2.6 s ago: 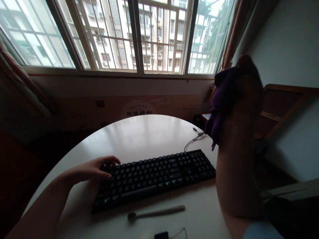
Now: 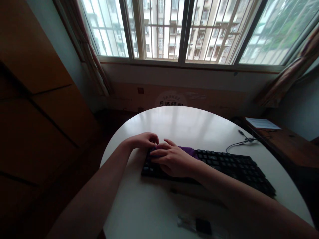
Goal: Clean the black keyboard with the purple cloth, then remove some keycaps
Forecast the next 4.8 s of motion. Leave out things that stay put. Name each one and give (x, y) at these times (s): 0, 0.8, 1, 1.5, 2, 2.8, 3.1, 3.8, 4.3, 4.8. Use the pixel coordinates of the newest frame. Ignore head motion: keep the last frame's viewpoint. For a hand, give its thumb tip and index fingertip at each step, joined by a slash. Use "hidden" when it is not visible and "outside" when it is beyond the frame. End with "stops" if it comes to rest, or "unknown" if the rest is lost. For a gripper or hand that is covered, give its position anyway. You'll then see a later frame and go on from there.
right hand: (161, 166)/(151, 166) (156, 172)/(150, 169) (153, 175)/(145, 167) (156, 171)/(152, 171) (157, 169)/(152, 171) (159, 166)/(153, 158) (160, 165)/(155, 164) (160, 163)/(155, 163) (160, 161)/(155, 161) (160, 161)/(156, 160)

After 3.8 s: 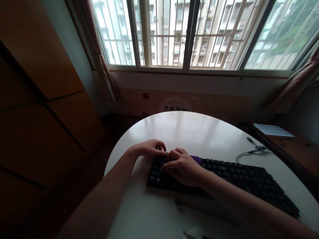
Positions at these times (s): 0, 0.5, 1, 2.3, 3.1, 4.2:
purple cloth: (190, 161) (191, 159) (191, 159) (194, 171) (182, 171) (176, 166)
left hand: (167, 155)/(166, 153) (166, 153)/(165, 151) (165, 148)/(163, 148) (166, 148)/(162, 148) (168, 139)/(163, 144) (179, 149)/(172, 154)
right hand: (167, 170)/(162, 171) (167, 169)/(162, 168) (166, 168)/(162, 168) (175, 154)/(174, 154) (176, 173)/(170, 171) (173, 173)/(170, 174)

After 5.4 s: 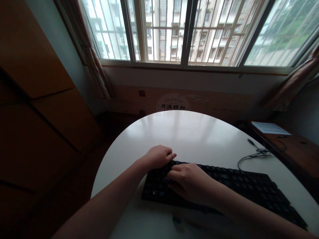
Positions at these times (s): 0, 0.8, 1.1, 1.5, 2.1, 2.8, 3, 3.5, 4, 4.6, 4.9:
purple cloth: (172, 183) (173, 184) hidden hidden hidden hidden hidden hidden hidden (187, 173) (182, 176)
right hand: (172, 184)/(171, 183) (173, 182)/(174, 188) (169, 179)/(170, 186) (169, 178)/(172, 185) (176, 175)/(180, 182) (177, 181)/(178, 187) (174, 180)/(178, 186) (176, 180)/(180, 186) (175, 179)/(179, 185) (184, 173)/(179, 176) (184, 183)/(177, 177)

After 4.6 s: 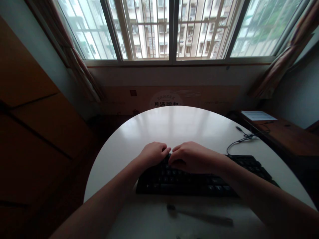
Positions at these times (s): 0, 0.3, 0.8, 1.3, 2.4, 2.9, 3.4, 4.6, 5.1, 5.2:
purple cloth: (177, 164) (174, 167) (171, 172) hidden (171, 166) (176, 170) (172, 169) (195, 180) (192, 177) (190, 177)
right hand: (175, 164)/(170, 168) (175, 173)/(169, 169) (172, 171)/(171, 175) (170, 171)/(172, 174) (171, 167)/(166, 159) (175, 173)/(176, 172) (174, 171)/(170, 168) (196, 181)/(187, 181) (188, 179)/(183, 172) (188, 177)/(183, 175)

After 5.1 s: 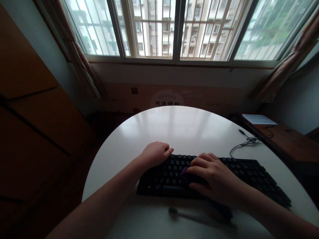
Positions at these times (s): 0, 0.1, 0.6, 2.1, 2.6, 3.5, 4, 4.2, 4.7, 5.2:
purple cloth: (195, 180) (194, 179) (205, 173) (207, 162) (202, 160) (190, 156) (196, 152) (191, 155) (192, 162) (196, 176)
left hand: (174, 150)/(168, 156) (174, 150)/(167, 156) (186, 159)/(190, 154) (187, 150)/(184, 152) (186, 149)/(182, 150) (179, 140)/(177, 142) (184, 141)/(179, 143) (183, 141)/(179, 141) (181, 149)/(184, 144) (194, 163)/(197, 163)
right hand: (192, 182)/(186, 174) (192, 179)/(187, 177) (208, 163)/(207, 167) (222, 148)/(217, 148) (217, 149)/(213, 148) (204, 157)/(202, 155) (211, 144)/(205, 142) (213, 142)/(204, 137) (205, 159)/(203, 139) (208, 169)/(205, 144)

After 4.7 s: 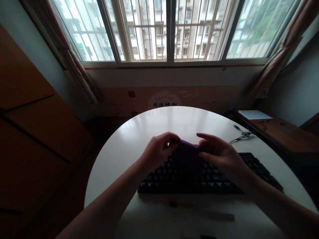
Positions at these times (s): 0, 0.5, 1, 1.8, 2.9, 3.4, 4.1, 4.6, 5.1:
purple cloth: (188, 158) (191, 169) (200, 149) (180, 166) (183, 165) (184, 164) (191, 160) stops
left hand: (178, 146)/(181, 142) (190, 158)/(192, 158) (176, 142)/(178, 140) (175, 152)/(176, 148) (175, 152)/(176, 149) (175, 151)/(176, 149) (177, 168)/(182, 151) stops
right hand: (200, 154)/(197, 135) (202, 162)/(198, 140) (205, 144)/(202, 142) (182, 179)/(172, 174) (182, 179)/(174, 176) (187, 168)/(182, 171) (195, 164)/(190, 164) (185, 177)/(179, 176) (186, 179)/(181, 178)

